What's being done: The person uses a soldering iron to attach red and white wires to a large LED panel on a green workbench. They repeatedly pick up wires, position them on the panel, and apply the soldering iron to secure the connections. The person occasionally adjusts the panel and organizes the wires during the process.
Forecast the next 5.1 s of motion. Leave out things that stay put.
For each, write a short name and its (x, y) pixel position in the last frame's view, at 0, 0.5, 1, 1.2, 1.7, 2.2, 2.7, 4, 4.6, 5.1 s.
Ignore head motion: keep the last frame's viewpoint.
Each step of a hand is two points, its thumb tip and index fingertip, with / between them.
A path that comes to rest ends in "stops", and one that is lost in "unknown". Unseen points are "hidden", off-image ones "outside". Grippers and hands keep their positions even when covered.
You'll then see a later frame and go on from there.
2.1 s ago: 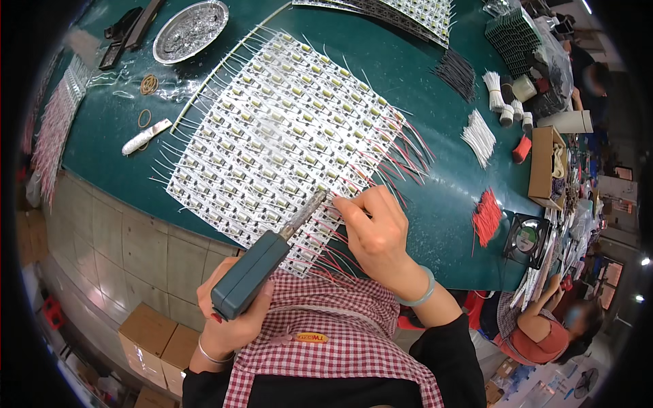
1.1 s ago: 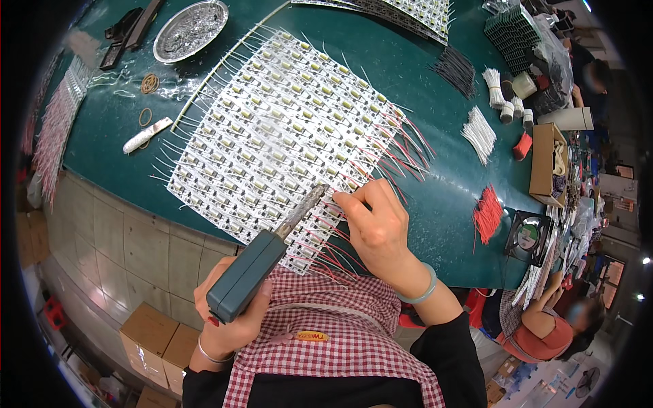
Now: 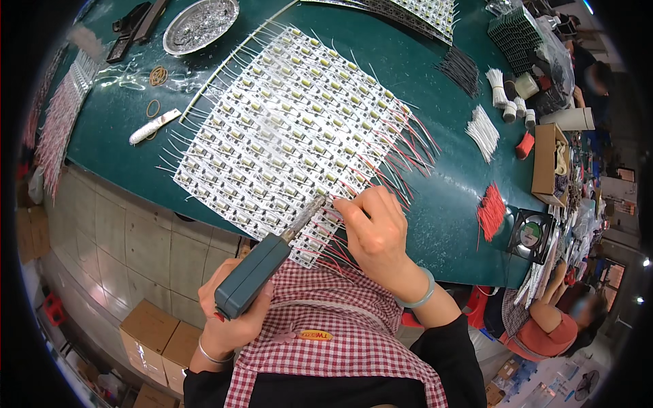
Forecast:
dark green soldering gun: (259, 267) (254, 271) (248, 273) (248, 276) (251, 280) (252, 278) (248, 280) (143, 86) (234, 290) (248, 290)
left hand: (266, 285)/(258, 272) (265, 288)/(258, 275) (261, 293)/(253, 277) (259, 296)/(251, 280) (260, 295)/(252, 281) (260, 295)/(252, 283) (256, 297)/(249, 283) (155, 101)/(146, 97) (250, 305)/(242, 292) (257, 306)/(252, 292)
right hand: (348, 215)/(341, 205) (347, 212)/(339, 203) (347, 220)/(342, 206) (340, 227)/(333, 217) (339, 228)/(333, 218) (337, 227)/(333, 218) (338, 223)/(329, 215) (337, 224)/(329, 212) (327, 230)/(325, 226) (328, 231)/(324, 228)

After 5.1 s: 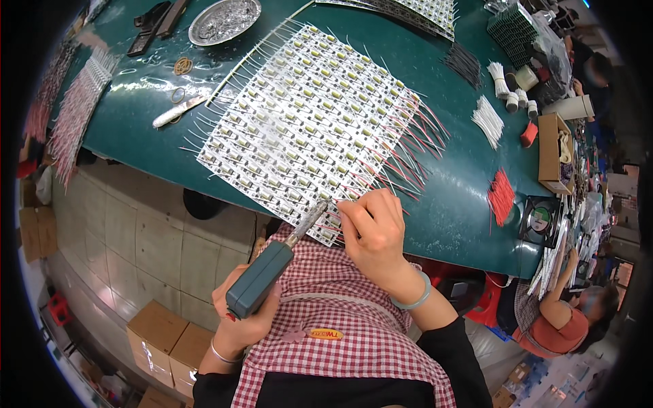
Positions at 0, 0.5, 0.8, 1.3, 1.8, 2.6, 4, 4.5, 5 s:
dark green soldering gun: (265, 272) (257, 276) (257, 275) (263, 273) (251, 277) (235, 261) (244, 279) (257, 281) (261, 281)
small bunch of white wires: hidden hidden hidden hidden hidden (476, 117) (343, 214) (337, 212) (336, 212)
left hand: (274, 289)/(270, 274) (271, 292)/(265, 279) (270, 291)/(265, 278) (272, 289)/(269, 279) (268, 292)/(258, 275) (256, 277)/(246, 264) (264, 295)/(254, 282) (267, 299)/(262, 286) (268, 297)/(264, 284)
right hand: (346, 212)/(344, 207) (344, 213)/(343, 207) (344, 212)/(343, 206) (343, 215)/(342, 207) (343, 215)/(341, 208) (478, 125)/(481, 122) (353, 222)/(345, 216) (346, 228)/(338, 217) (348, 227)/(338, 218)

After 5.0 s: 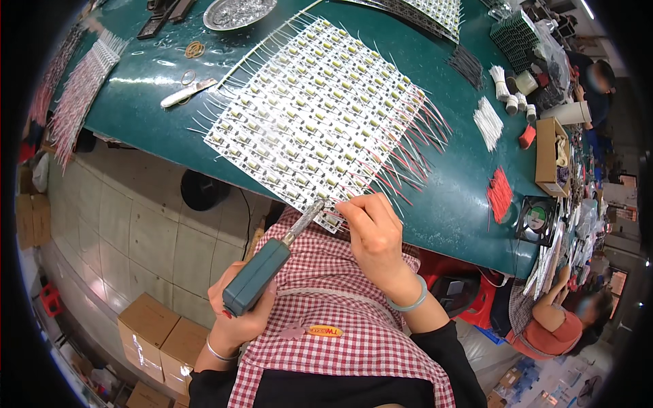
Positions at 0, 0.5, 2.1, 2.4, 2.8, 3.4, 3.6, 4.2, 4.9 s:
dark green soldering gun: (262, 269) (260, 270) (245, 275) (247, 276) (254, 278) (254, 277) (249, 278) (254, 277) (246, 278)
small bunch of white wires: (341, 201) (341, 201) (364, 244) (346, 234) (345, 234) (343, 233) stops
left hand: (269, 286)/(265, 272) (266, 286)/(263, 274) (258, 289)/(251, 276) (259, 292)/(253, 280) (261, 294)/(257, 282) (262, 292)/(257, 282) (259, 293)/(254, 282) stops
right hand: (352, 217)/(343, 206) (352, 217)/(342, 205) (365, 235)/(368, 231) (335, 224)/(340, 223) stops

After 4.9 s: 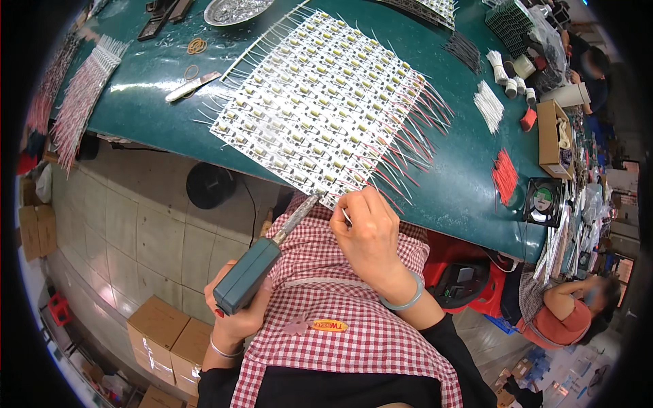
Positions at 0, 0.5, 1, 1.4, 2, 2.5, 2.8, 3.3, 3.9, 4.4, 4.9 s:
dark green soldering gun: (254, 268) (195, 206) (162, 70) (159, 111) (187, 101) (183, 104) (218, 66) (288, 14) (274, 73) (335, 102) (363, 103)
small bunch of black wires: hidden hidden hidden hidden (452, 52) (457, 51) (459, 38) hidden hidden (410, 88) (423, 92)
left hand: (265, 285)/(259, 273) (215, 217)/(194, 202) (187, 83)/(180, 79) (188, 121)/(171, 109) (218, 118)/(201, 101) (214, 118)/(192, 102) (272, 79)/(250, 60) (288, 71)/(269, 53) (307, 103)/(277, 75) (352, 130)/(335, 98) (375, 123)/(366, 112)
right hand: (344, 206)/(347, 208) (345, 207)/(351, 212) (455, 182)/(458, 179) (469, 90)/(472, 87) (458, 55)/(459, 54) (461, 55)/(460, 51) (450, 58)/(452, 55) (414, 83)/(408, 77) (431, 91)/(429, 81) (421, 101)/(417, 85) (420, 102)/(417, 84)

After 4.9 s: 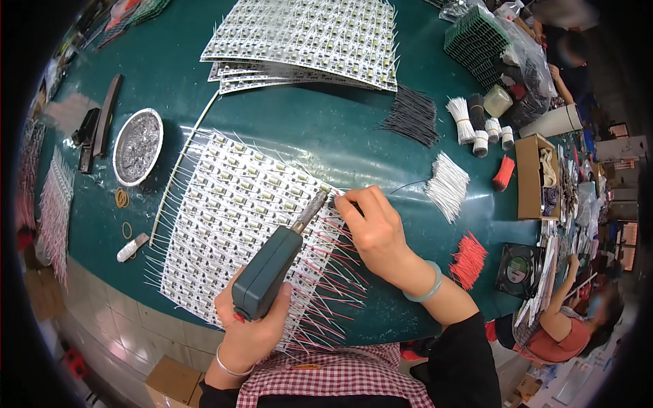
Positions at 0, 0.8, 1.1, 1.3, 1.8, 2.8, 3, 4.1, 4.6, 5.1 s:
dark green soldering gun: (271, 264) (278, 266) (265, 272) (273, 268) (285, 265) (242, 287) (261, 286) (269, 287) (255, 295) (264, 298)
small bunch of black wires: (352, 205) (353, 205) (353, 205) (353, 206) (353, 205) (350, 219) (349, 219) (347, 219) (334, 222) (341, 231)
left hand: (286, 286)/(276, 274) (288, 286)/(280, 279) (283, 289)/(274, 276) (284, 287)/(276, 273) (290, 286)/(279, 278) (264, 305)/(248, 291) (279, 303)/(269, 291) (279, 301)/(273, 293) (272, 309)/(264, 296) (275, 314)/(268, 302)
right hand: (350, 217)/(343, 199) (349, 217)/(341, 198) (350, 216)/(342, 198) (350, 216)/(342, 198) (352, 216)/(342, 198) (346, 231)/(340, 212) (346, 231)/(337, 213) (344, 231)/(335, 212) (342, 236)/(335, 216) (336, 245)/(329, 226)

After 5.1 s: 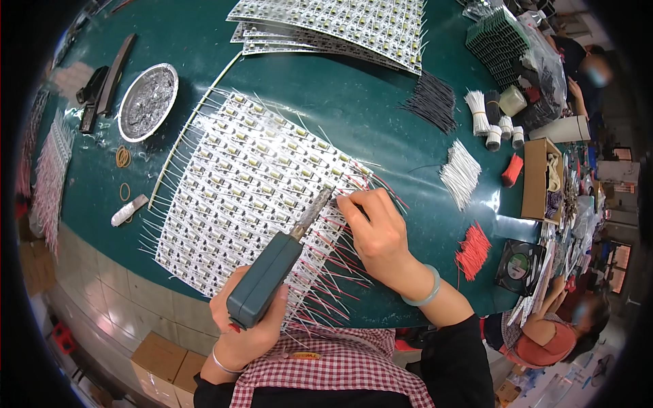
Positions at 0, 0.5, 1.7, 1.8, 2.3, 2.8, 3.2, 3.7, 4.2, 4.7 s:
dark green soldering gun: (269, 271) (271, 271) (264, 275) (263, 277) (278, 267) (239, 267) (240, 272) (262, 282) (269, 281) (252, 284)
small bunch of black wires: (356, 206) (358, 207) (359, 203) (357, 203) (358, 203) (358, 202) (341, 207) (351, 218) stops
left hand: (280, 290)/(273, 275) (281, 289)/(274, 275) (277, 291)/(271, 278) (277, 291)/(270, 277) (285, 284)/(272, 279) (266, 292)/(249, 266) (265, 295)/(251, 275) (274, 299)/(266, 287) (276, 299)/(267, 293) (271, 301)/(261, 289)

